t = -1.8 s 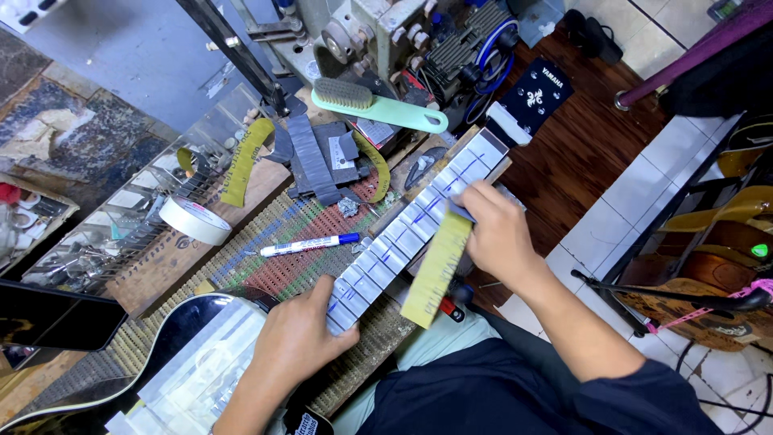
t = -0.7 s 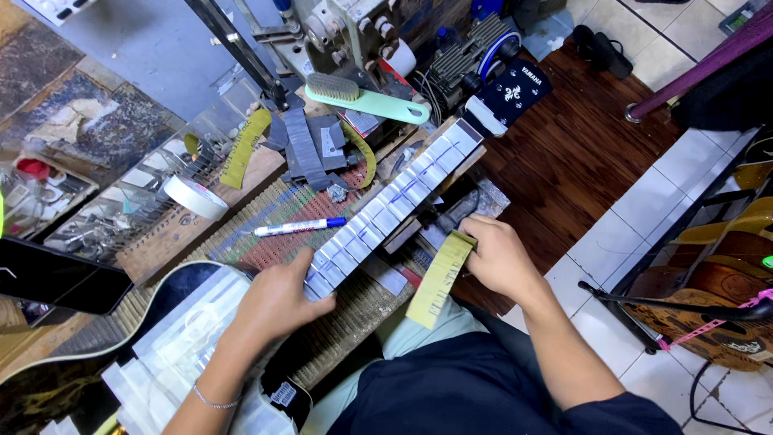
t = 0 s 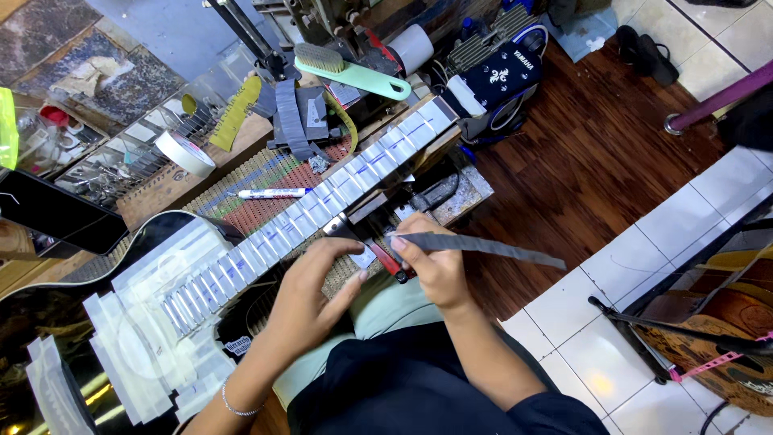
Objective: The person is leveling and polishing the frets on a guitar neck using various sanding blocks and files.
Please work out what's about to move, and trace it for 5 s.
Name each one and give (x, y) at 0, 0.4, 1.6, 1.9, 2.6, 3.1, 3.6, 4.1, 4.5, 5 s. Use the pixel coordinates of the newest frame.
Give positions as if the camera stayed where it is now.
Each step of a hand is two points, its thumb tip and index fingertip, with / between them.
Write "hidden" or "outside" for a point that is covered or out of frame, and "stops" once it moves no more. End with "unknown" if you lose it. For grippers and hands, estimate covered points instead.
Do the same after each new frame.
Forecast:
yellow-backed grey sandpaper strip: (479, 245) (459, 274) (402, 332) (411, 330) (411, 275) (412, 259) (414, 268) (392, 264) (432, 237) (445, 229)
left hand: (364, 276)/(363, 249) (381, 274)/(368, 259) (335, 304)/(327, 293) (341, 304)/(336, 291) (332, 291)/(328, 280) (327, 296)/(339, 297) (331, 291)/(329, 285) (347, 292)/(344, 284) (360, 273)/(356, 262) (378, 254)/(359, 226)
right hand: (394, 236)/(397, 257) (385, 260)/(379, 268) (338, 310)/(329, 287) (338, 316)/(326, 293) (342, 283)/(345, 288) (356, 267)/(362, 272) (337, 303)/(338, 247) (359, 282)/(360, 277) (374, 257)/(375, 266) (373, 247)/(378, 247)

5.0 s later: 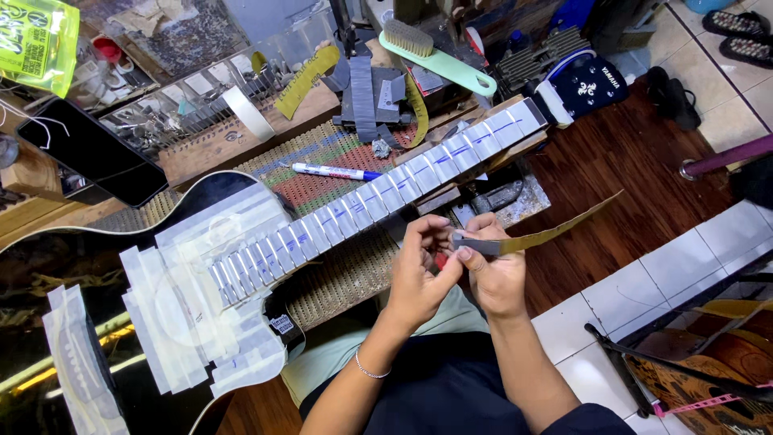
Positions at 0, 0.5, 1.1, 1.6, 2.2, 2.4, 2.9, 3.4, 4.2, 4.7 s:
yellow-backed grey sandpaper strip: (541, 236) (596, 222) (658, 225) (607, 171) (582, 132) (572, 125) (558, 148) (552, 166) (556, 83) (560, 103)
left hand: (459, 251)/(442, 220) (496, 229)/(482, 191) (497, 115)/(491, 78) (448, 189)/(449, 114) (428, 192)/(442, 124) (426, 189)/(440, 124) (426, 192)/(438, 128) (421, 193)/(435, 133) stops
right hand: (455, 244)/(458, 244) (497, 220)/(497, 219) (543, 194)/(545, 194) (511, 162)/(515, 158) (497, 132)/(501, 130) (492, 129)/(496, 129) (498, 142)/(498, 144) (497, 144)/(502, 148) (486, 127)/(498, 123) (491, 135)/(494, 140)

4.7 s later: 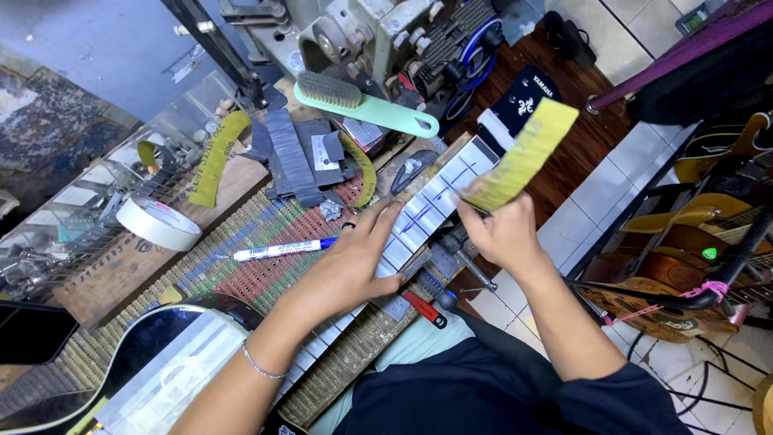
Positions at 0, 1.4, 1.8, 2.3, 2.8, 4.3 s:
yellow-backed grey sandpaper strip: (519, 157) (516, 160) (476, 125) (483, 132) (484, 122) (502, 135)
right hand: (455, 198)/(458, 201) (455, 194)/(460, 201) (433, 171)/(441, 175) (436, 181)/(446, 171) (443, 175)/(452, 180) (449, 188)/(462, 194)

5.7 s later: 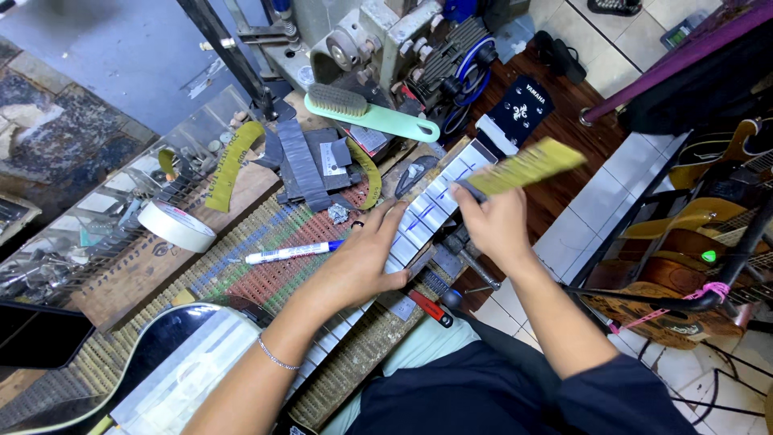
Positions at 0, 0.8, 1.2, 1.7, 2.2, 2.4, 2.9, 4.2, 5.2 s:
yellow-backed grey sandpaper strip: (523, 168) (531, 151) (523, 143) (523, 159) (543, 170) (497, 129) (463, 118) (510, 156) (483, 117)
right hand: (455, 187)/(462, 189) (455, 189)/(465, 198) (446, 188)/(468, 214) (450, 195)/(467, 189) (466, 201)/(474, 203) (434, 176)/(446, 172) (431, 168)/(448, 175) (448, 187)/(469, 208) (435, 173)/(457, 202)

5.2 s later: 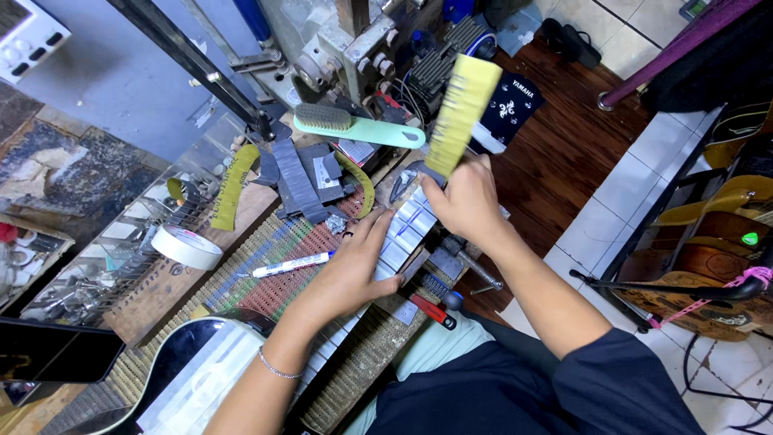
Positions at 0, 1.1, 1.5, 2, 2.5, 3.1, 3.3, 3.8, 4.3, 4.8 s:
yellow-backed grey sandpaper strip: (460, 117) (520, 218) (473, 246) (442, 199) (450, 177) (467, 221) (400, 213) (391, 209) (397, 196) (402, 190)
left hand: (400, 281)/(392, 213) (395, 285)/(389, 214) (394, 283)/(386, 213) (397, 280)/(389, 210) (398, 279)/(391, 211) (396, 287)/(390, 217) (401, 281)/(391, 210) (398, 280)/(388, 231) (395, 282)/(388, 219) (399, 281)/(392, 211)
right hand: (419, 177)/(443, 204) (456, 196)/(457, 190) (450, 198)/(456, 201) (442, 187)/(443, 192) (448, 187)/(453, 198) (463, 206)/(458, 211) (443, 186)/(436, 185) (443, 184)/(434, 185) (438, 181)/(436, 183) (436, 182)/(430, 182)

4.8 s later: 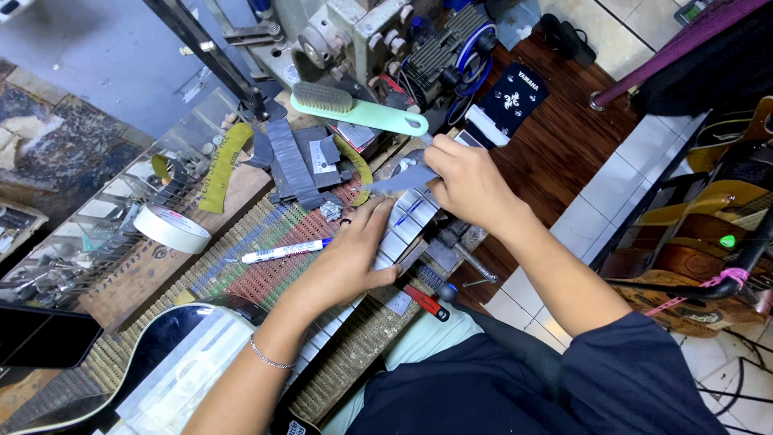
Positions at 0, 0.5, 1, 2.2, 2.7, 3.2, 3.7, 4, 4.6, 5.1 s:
yellow-backed grey sandpaper strip: (403, 180) (410, 164) (436, 162) (428, 227) (413, 211) (409, 212) (562, 219) (562, 206) (575, 220) (574, 220)
left hand: (398, 273)/(392, 201) (397, 272)/(391, 204) (397, 273)/(393, 202) (398, 274)/(393, 203) (399, 271)/(392, 200) (399, 272)/(392, 197) (400, 273)/(394, 199) (444, 313)/(424, 235) unknown
right hand: (439, 173)/(433, 173) (435, 168)/(436, 172) (441, 171)/(441, 179) (462, 197)/(456, 192) (449, 184)/(442, 180) (444, 179)/(440, 174) (479, 223)/(478, 225) (485, 225)/(480, 218) (493, 238)/(492, 233) (493, 242)/(499, 247)

